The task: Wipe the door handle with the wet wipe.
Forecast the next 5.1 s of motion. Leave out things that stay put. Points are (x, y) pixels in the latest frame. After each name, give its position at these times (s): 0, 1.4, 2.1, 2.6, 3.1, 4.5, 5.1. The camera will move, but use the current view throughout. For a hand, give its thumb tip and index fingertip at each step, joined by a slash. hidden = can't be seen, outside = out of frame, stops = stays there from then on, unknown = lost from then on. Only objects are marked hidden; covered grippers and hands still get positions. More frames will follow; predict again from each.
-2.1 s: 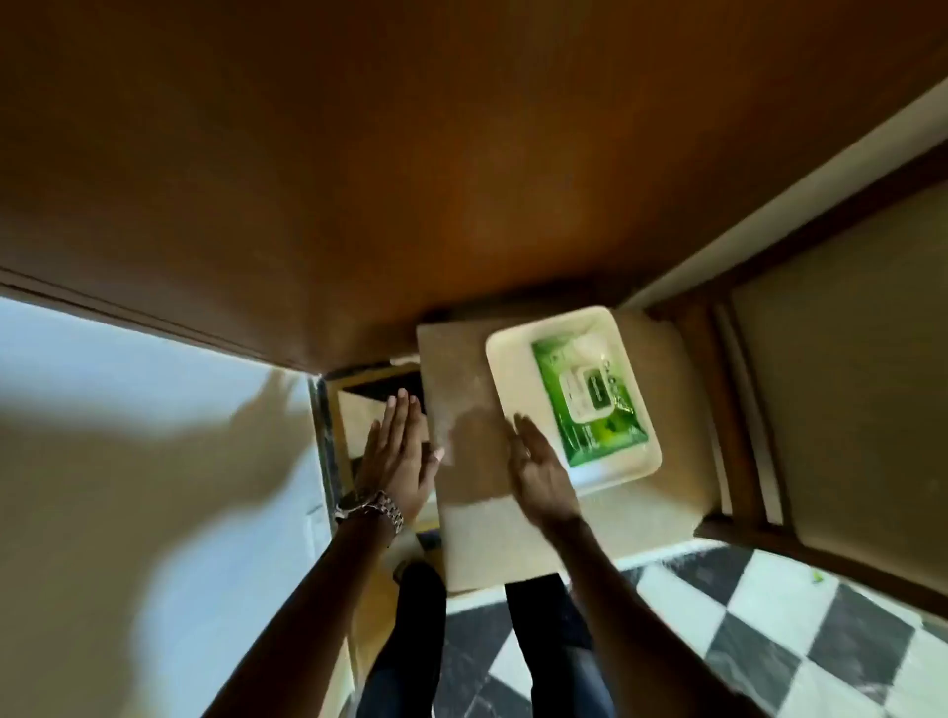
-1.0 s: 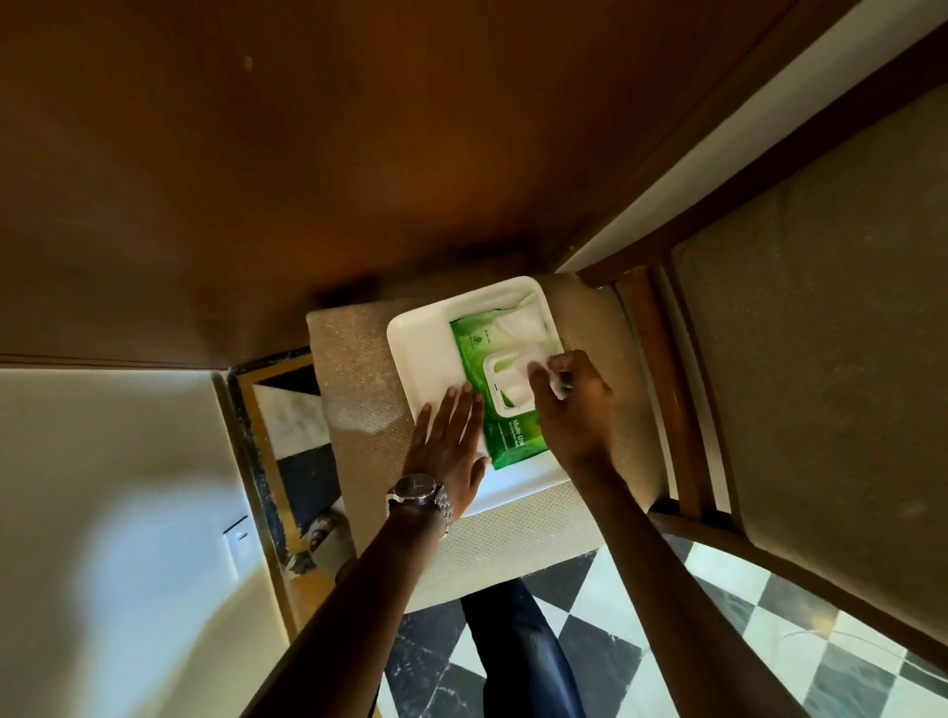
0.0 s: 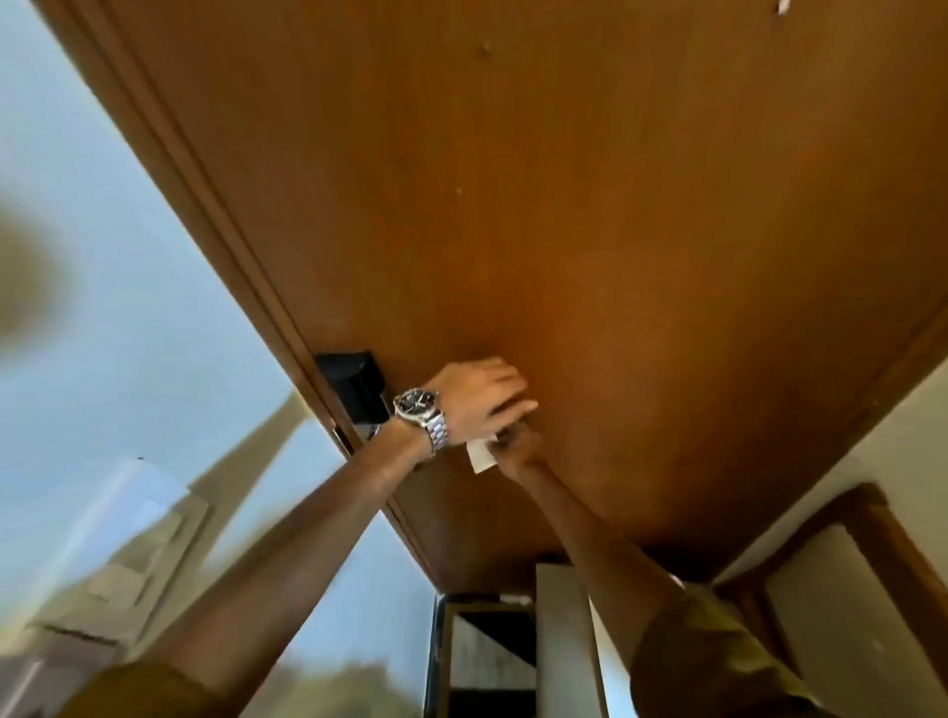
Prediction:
white wet wipe: (481, 454) (365, 445) (423, 437) (408, 446) (405, 443) (386, 438) (422, 445)
left hand: (526, 387)/(522, 359) (384, 135)/(309, 50) stops
right hand: (488, 435)/(491, 430) (385, 461)/(366, 435) (421, 436)/(425, 427) (397, 469)/(398, 454) (394, 466)/(399, 453) (419, 483)/(391, 457) (424, 457)/(422, 448)

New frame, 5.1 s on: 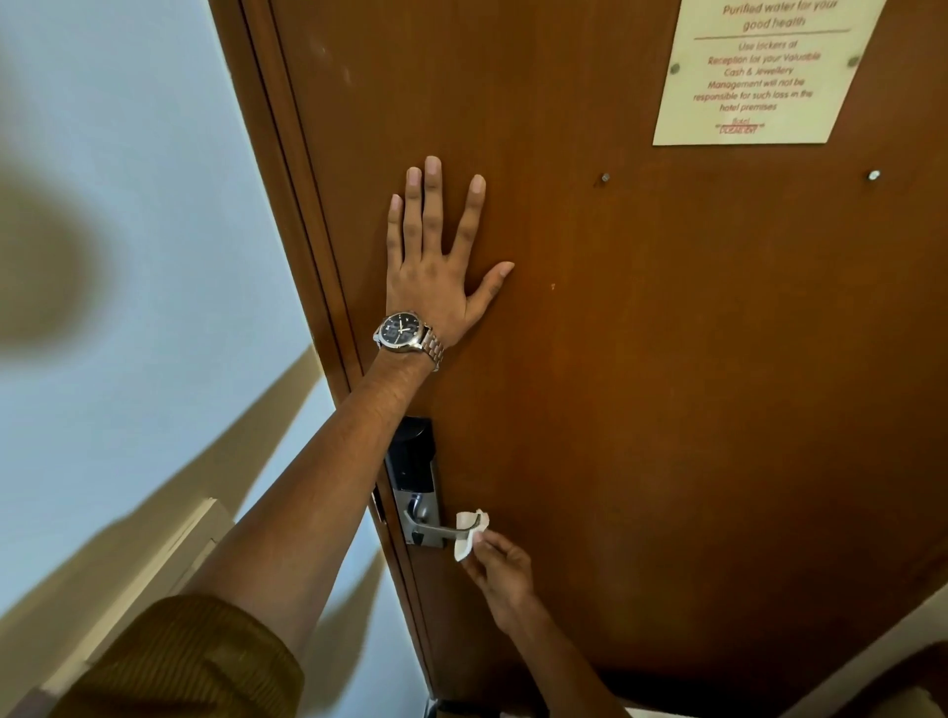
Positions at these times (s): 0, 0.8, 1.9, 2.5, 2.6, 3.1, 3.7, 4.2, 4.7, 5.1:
white wet wipe: (470, 533) (476, 513) (415, 515) (446, 535) (458, 528) (481, 515) (425, 526) (452, 532) (462, 526) (518, 564)
left hand: (506, 253)/(463, 181) (504, 252)/(461, 182) (507, 251)/(465, 181) (507, 254)/(466, 180) (506, 253)/(467, 181) (505, 251)/(466, 178) (505, 254)/(466, 179) (493, 251)/(452, 179) (501, 251)/(458, 179) (519, 471)/(496, 451)
right hand: (471, 546)/(469, 536) (482, 521)/(486, 511) (433, 564)/(428, 547) (470, 573)/(457, 539) (465, 561)/(462, 536) (483, 527)/(483, 520) (415, 548)/(418, 537) (445, 548)/(455, 540) (466, 537)/(468, 516) (533, 569)/(534, 574)

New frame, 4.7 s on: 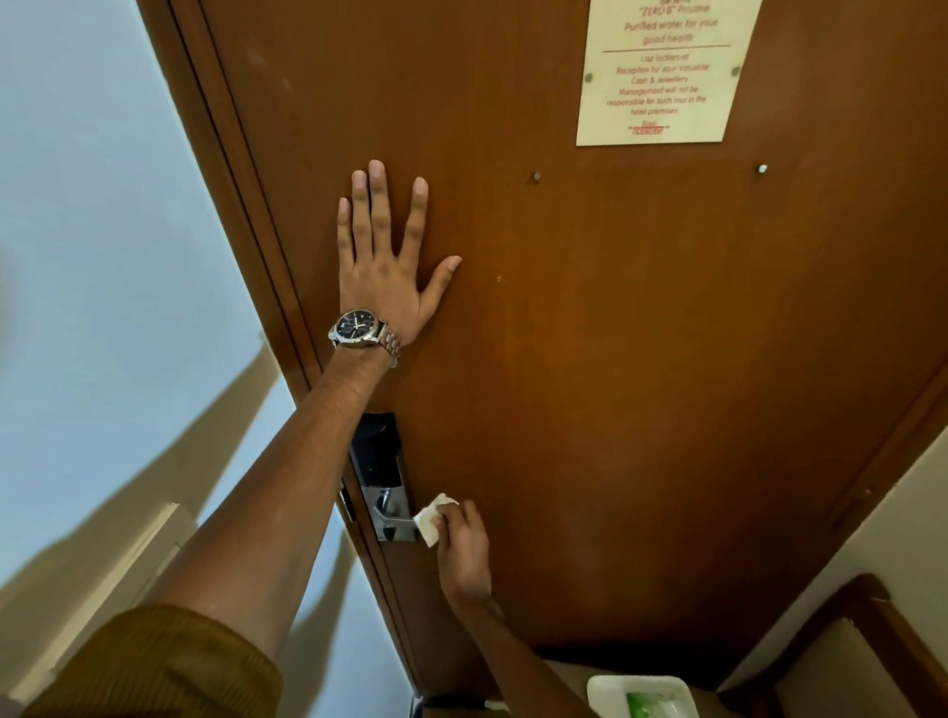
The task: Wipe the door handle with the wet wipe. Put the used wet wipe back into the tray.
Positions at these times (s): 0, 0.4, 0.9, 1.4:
white wet wipe: (432, 518) (489, 550) (578, 673) (613, 717)
left hand: (451, 250)/(406, 183) (483, 458)/(460, 441) (575, 674)/(576, 680) outside/(602, 710)
right hand: (437, 528)/(438, 508) (503, 553)/(505, 557) (586, 672)/(596, 683) outside/(622, 713)

